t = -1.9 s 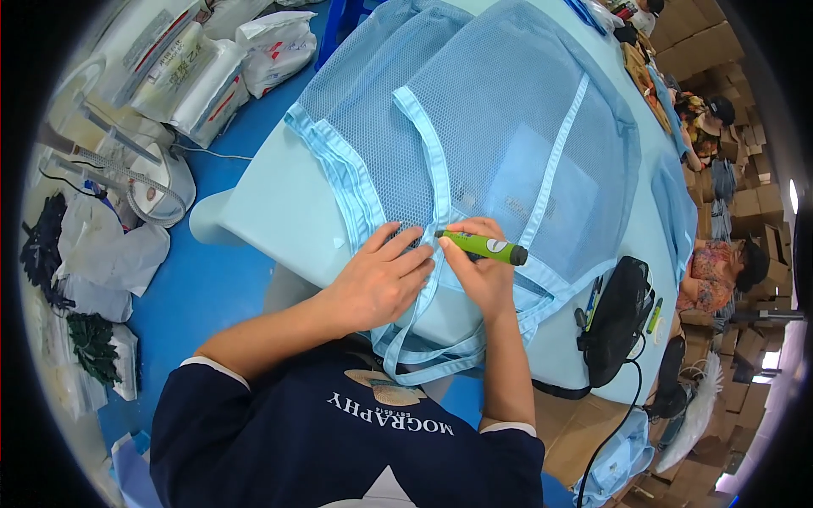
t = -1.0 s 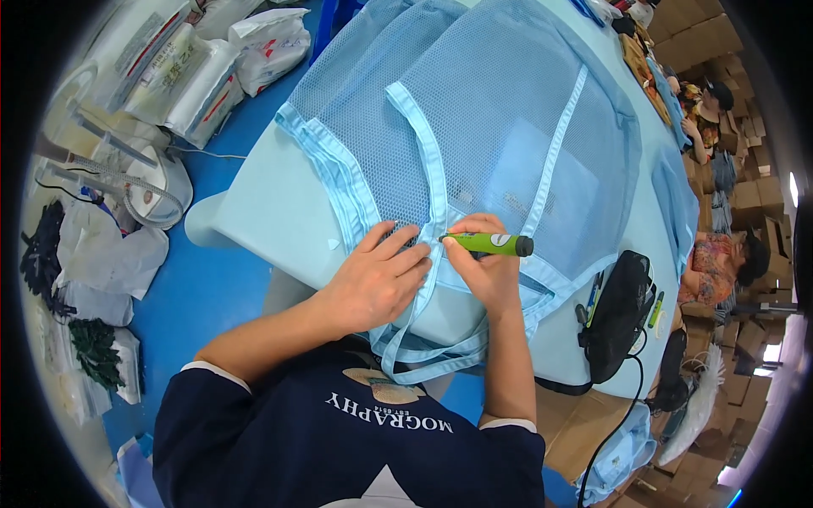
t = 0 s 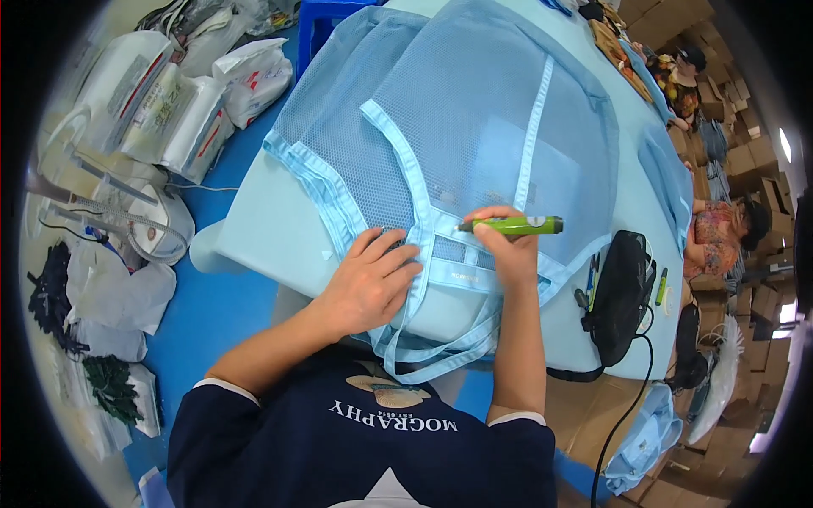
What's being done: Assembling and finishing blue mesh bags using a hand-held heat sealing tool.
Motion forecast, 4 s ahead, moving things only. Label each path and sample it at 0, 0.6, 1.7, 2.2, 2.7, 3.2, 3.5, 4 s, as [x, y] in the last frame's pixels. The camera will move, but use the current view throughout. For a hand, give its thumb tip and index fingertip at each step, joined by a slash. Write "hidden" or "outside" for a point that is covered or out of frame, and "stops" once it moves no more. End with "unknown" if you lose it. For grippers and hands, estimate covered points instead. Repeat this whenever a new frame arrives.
green pen-shaped heat sealing tool: [513, 226] [484, 259] [457, 263] [479, 255] [471, 255] [541, 347] [568, 350] [591, 363]
light blue mesh tote bag: [493, 163] [493, 170] [490, 167] [488, 168] [493, 171] [506, 175] [514, 177] [510, 161]
left hand: [406, 285]/[420, 267] [403, 321]/[418, 310] [412, 323]/[416, 316] [411, 321]/[415, 313] [410, 324]/[414, 318] [392, 317]/[409, 311] [392, 319]/[409, 315] [480, 74]/[465, 84]
right hand: [475, 230]/[478, 217] [451, 255]/[459, 240] [427, 258]/[433, 239] [444, 252]/[449, 238] [441, 247]/[450, 235] [508, 338]/[516, 329] [553, 332]/[562, 326] [594, 340]/[605, 327]

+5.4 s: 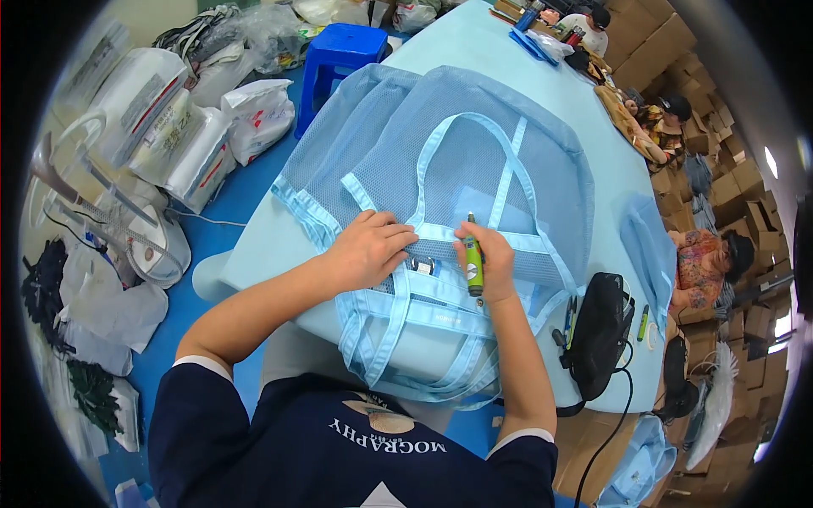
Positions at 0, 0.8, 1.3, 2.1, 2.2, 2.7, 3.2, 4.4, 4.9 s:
green pen-shaped heat sealing tool: [474, 259] [470, 218] [465, 221] [463, 220] [465, 221] [468, 224] [460, 220] [457, 214] [455, 213]
right hand: [460, 241]/[466, 225] [439, 216]/[441, 209] [436, 218]/[437, 215] [435, 219]/[437, 216] [435, 222]/[437, 219] [437, 221]/[438, 217] [432, 218]/[432, 211] stops

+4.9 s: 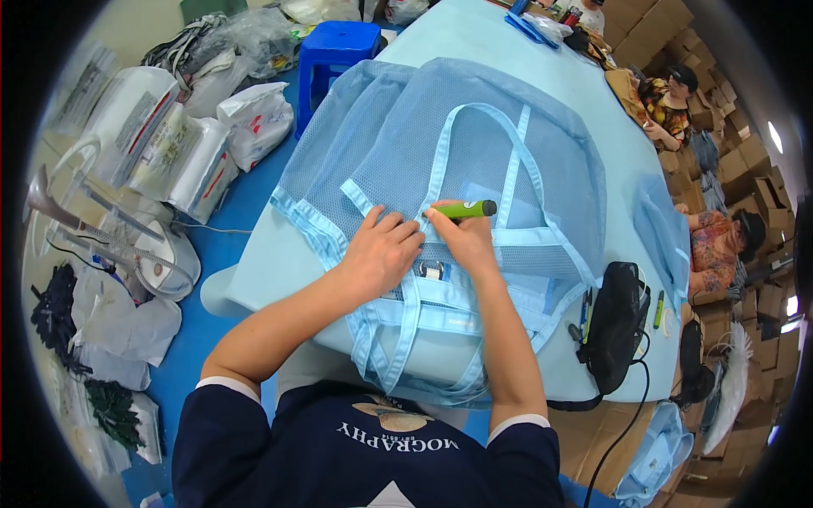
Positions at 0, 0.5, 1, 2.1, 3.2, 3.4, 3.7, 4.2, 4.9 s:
green pen-shaped heat sealing tool: [461, 210] [459, 211] [460, 209] [454, 208] [462, 206] [451, 207] [465, 209] [583, 278] [575, 305]
light blue mesh tote bag: [470, 194] [469, 195] [469, 194] hidden [477, 192] [483, 195] [494, 203] [489, 203] [496, 220]
right hand: [431, 214]/[436, 211] [429, 214]/[434, 209] [429, 211]/[434, 211] [425, 209]/[429, 211] [432, 210]/[436, 210] [425, 211]/[429, 206] [436, 208]/[440, 196] [568, 266]/[577, 253] [559, 292]/[558, 286]

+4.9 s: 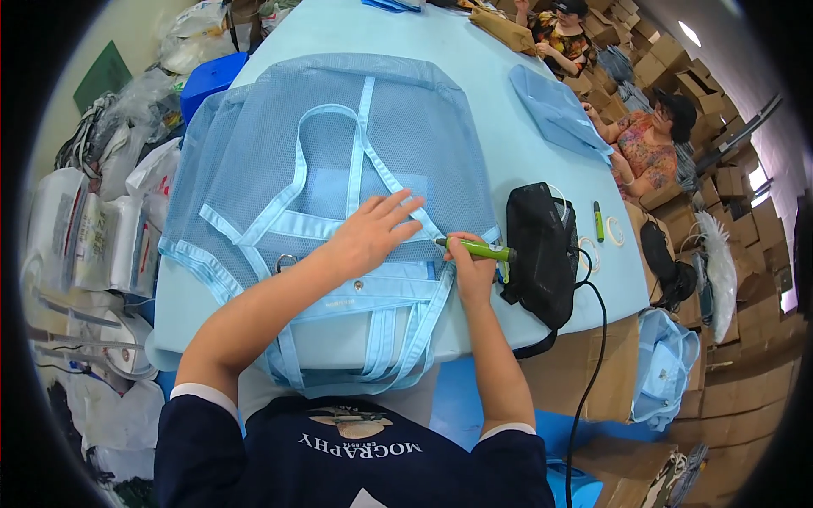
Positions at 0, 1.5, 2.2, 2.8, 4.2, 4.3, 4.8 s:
left hand: [400, 233]/[418, 221] [411, 284]/[426, 263] stops
right hand: [453, 240]/[452, 234] [438, 247]/[440, 245] [437, 243]/[440, 241] [443, 242]/[444, 241] stops

